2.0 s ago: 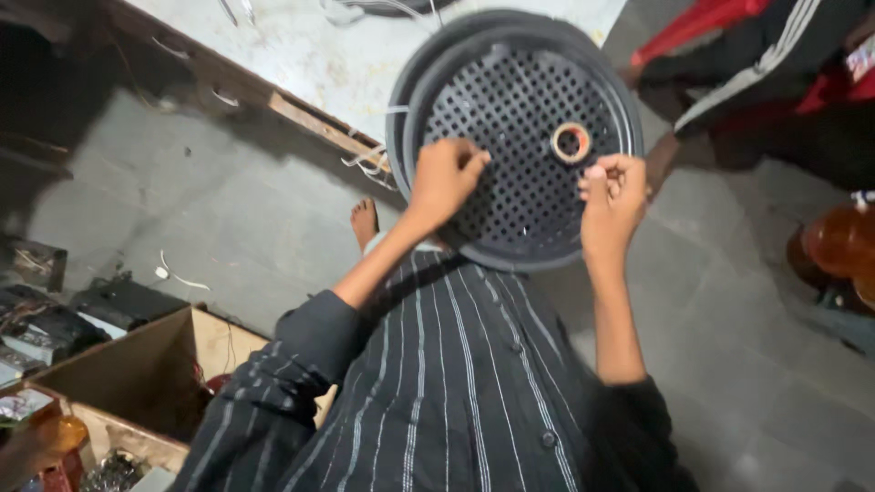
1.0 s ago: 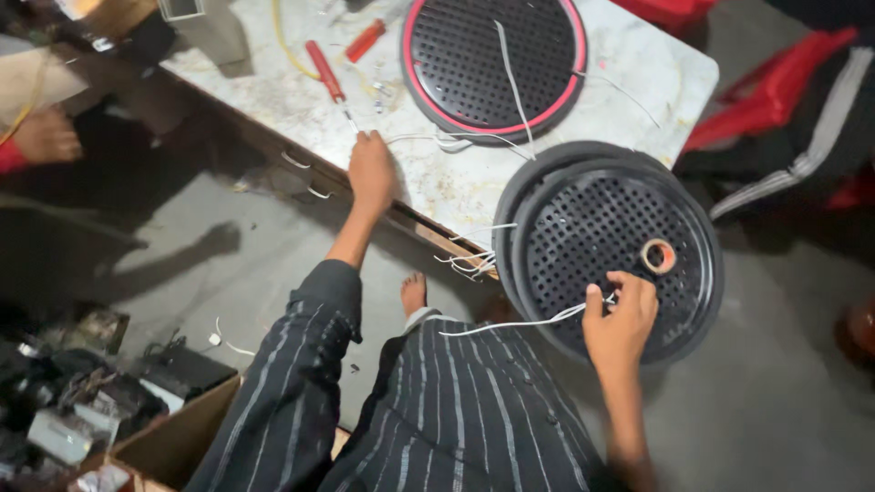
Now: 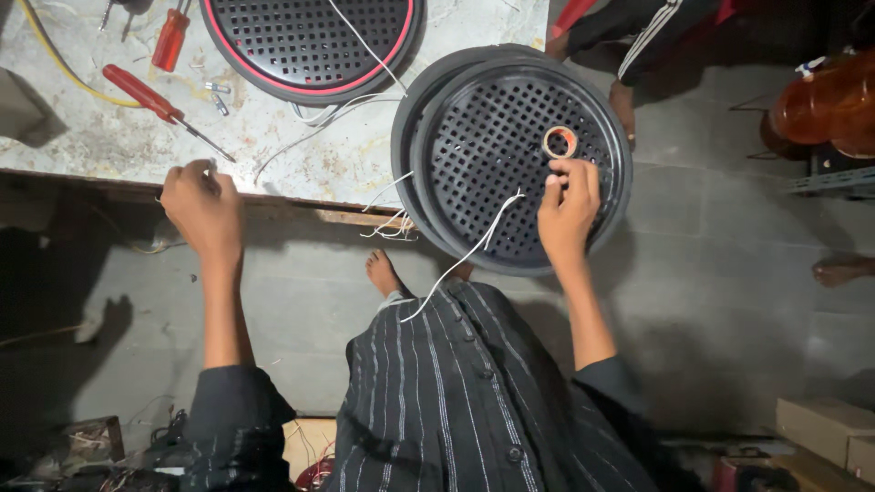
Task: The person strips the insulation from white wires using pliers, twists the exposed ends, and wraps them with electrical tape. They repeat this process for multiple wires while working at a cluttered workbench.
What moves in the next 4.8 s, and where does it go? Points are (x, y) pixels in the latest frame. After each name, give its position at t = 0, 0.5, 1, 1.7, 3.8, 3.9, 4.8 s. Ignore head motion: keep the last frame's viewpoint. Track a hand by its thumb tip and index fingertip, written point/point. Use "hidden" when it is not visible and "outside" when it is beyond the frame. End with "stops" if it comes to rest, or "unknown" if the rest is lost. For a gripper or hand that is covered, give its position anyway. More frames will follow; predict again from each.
roll of electrical tape: (559, 142) (561, 136) (482, 9) outside stops
black speaker grille with red ring: (313, 25) (313, 25) (313, 25) outside hidden hidden (690, 156)
loose length of white wire: (321, 126) (321, 126) (321, 126) (321, 126) (383, 188) (384, 175) (443, 183)
left hand: (220, 176)/(215, 166) (496, 214)/(494, 192) (485, 193)/(465, 181) (379, 145)/(370, 122) (431, 83)/(435, 75) (432, 90)/(432, 84) (447, 247)/(450, 255)
right hand: (551, 179)/(551, 165) (550, 161)/(558, 141) (489, 33)/(485, 17) outside/(451, 9) unknown

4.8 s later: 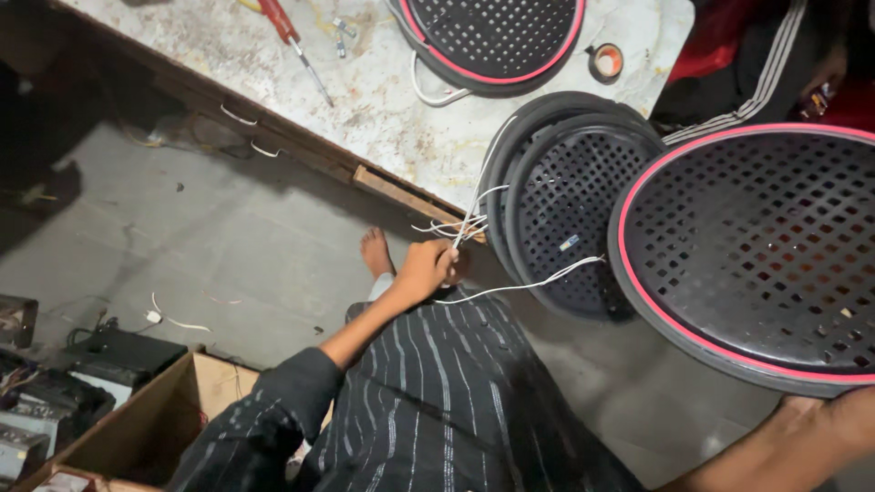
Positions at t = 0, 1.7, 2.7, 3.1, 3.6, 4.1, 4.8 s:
black speaker grille with red ring: (772, 257) hidden (657, 180) (621, 141) (633, 148) (646, 136) (824, 100)
loose length of white wire: (479, 184) (450, 152) (414, 120) stops
left hand: (455, 248)/(454, 257) (413, 154)/(414, 155) (531, 97)/(592, 99) (490, 94)/(529, 95) (504, 95)/(515, 104) (499, 103)/(492, 127) (708, 201)/(758, 179)

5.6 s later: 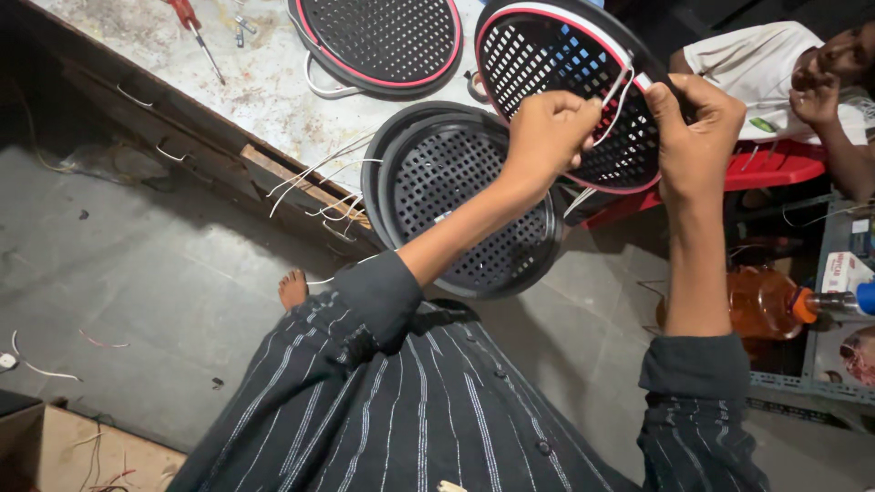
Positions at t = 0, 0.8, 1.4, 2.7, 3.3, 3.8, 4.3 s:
black speaker grille with red ring: (574, 93) (562, 96) (471, 195) (467, 206) (469, 210) (458, 203) (458, 203)
left hand: (597, 105)/(595, 126) (585, 112)/(585, 137) (404, 230)/(438, 241) (407, 254)/(419, 283) (406, 259)/(409, 292) (406, 239)/(387, 256) (437, 242)/(431, 238)
right hand: (649, 84)/(648, 94) (630, 92)/(632, 96) (454, 257)/(455, 237) (447, 219)/(452, 220) (484, 183)/(491, 177) (503, 190)/(512, 185) (486, 221)/(484, 216)

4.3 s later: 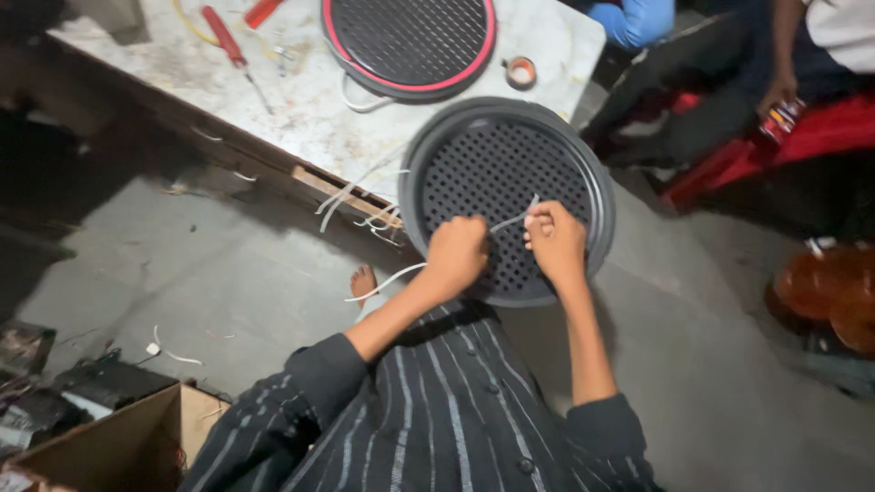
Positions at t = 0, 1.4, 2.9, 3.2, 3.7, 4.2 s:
left hand: (480, 243)/(474, 238) (233, 408)/(239, 411) outside outside outside outside
right hand: (532, 218)/(531, 212) (270, 395)/(262, 384) (343, 433)/(343, 415) (340, 434)/(339, 416) (370, 383)/(367, 361) (383, 423)/(388, 401)

